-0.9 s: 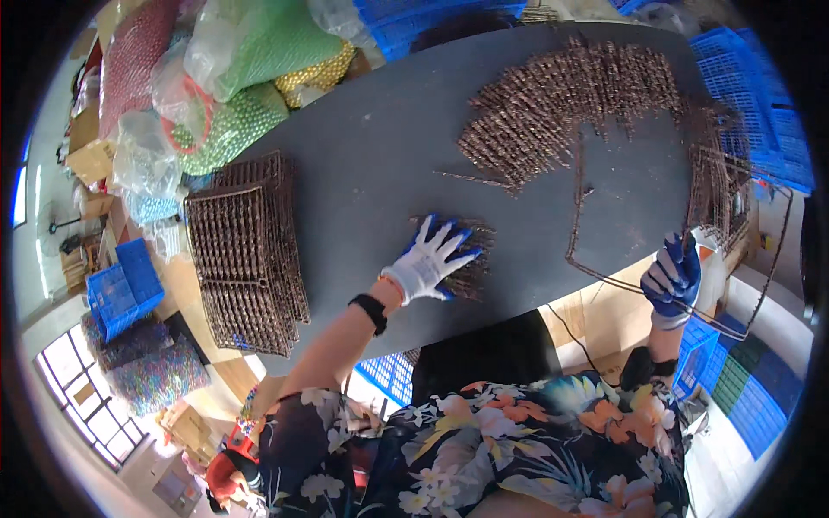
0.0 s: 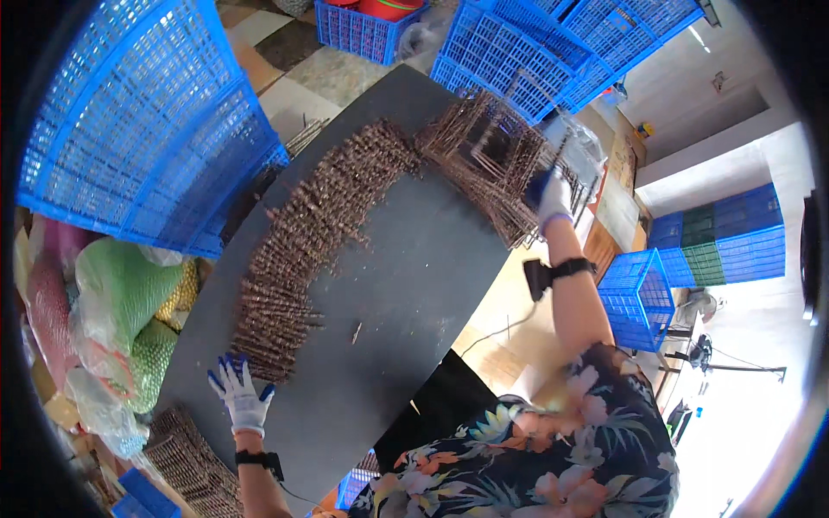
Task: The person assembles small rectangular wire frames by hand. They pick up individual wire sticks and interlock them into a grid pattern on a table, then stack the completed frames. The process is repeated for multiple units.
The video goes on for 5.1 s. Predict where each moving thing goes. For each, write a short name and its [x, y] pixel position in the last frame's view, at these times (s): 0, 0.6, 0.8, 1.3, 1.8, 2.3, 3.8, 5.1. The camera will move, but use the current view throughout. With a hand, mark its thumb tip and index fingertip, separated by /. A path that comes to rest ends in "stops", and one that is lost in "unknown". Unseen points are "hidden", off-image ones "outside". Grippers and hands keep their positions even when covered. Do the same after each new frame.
empty rectangular wire frame: [544, 136] [505, 142] [493, 150] hidden hidden hidden hidden hidden
bunch of brown wire grid panels: [192, 469] [192, 469] [192, 469] [209, 466] [210, 464] [211, 487] [303, 451] [297, 457]
left hand: [272, 388]/[242, 353] [266, 413]/[230, 397] [266, 435]/[232, 428] [236, 512]/outside [241, 511]/[243, 506] outside [319, 497]/[321, 490] [306, 506]/[308, 499]
right hand: [559, 164]/[547, 174] [520, 158]/[539, 153] [507, 155]/[533, 142] [231, 374]/[220, 355] [174, 427]/[169, 408] [188, 436]/[175, 424] [312, 439]/[289, 431] [285, 449]/[262, 442]

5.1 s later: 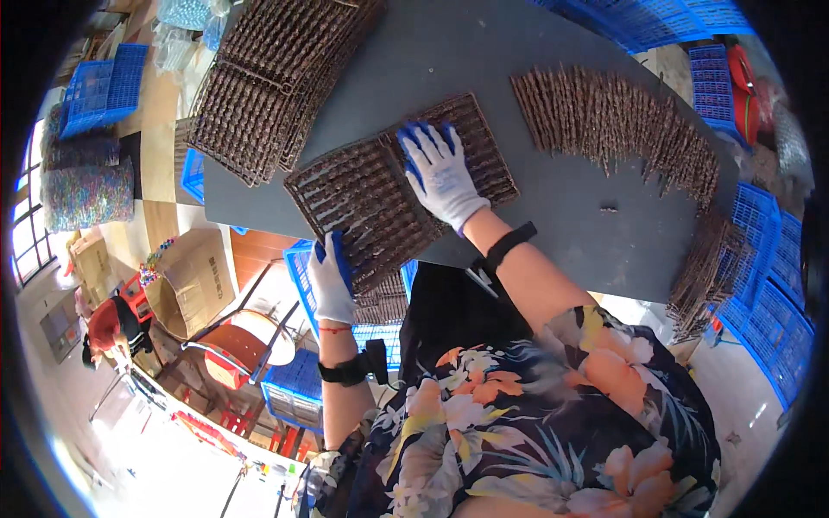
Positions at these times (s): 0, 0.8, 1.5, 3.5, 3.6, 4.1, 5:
bunch of brown wire grid panels: [399, 189] [406, 198] [382, 184] [382, 190] [383, 188] [377, 196] [369, 193]
left hand: [328, 237]/[332, 230] [356, 257]/[348, 249] [311, 240]/[319, 235] [303, 254]/[307, 247] [304, 250]/[307, 244] [314, 268]/[304, 258] [319, 264]/[310, 248]
right hand: [411, 171]/[407, 137] [422, 168]/[407, 143] [400, 169]/[409, 153] [399, 163]/[399, 135] [394, 162]/[393, 135] [397, 166]/[387, 142] [390, 172]/[385, 178]

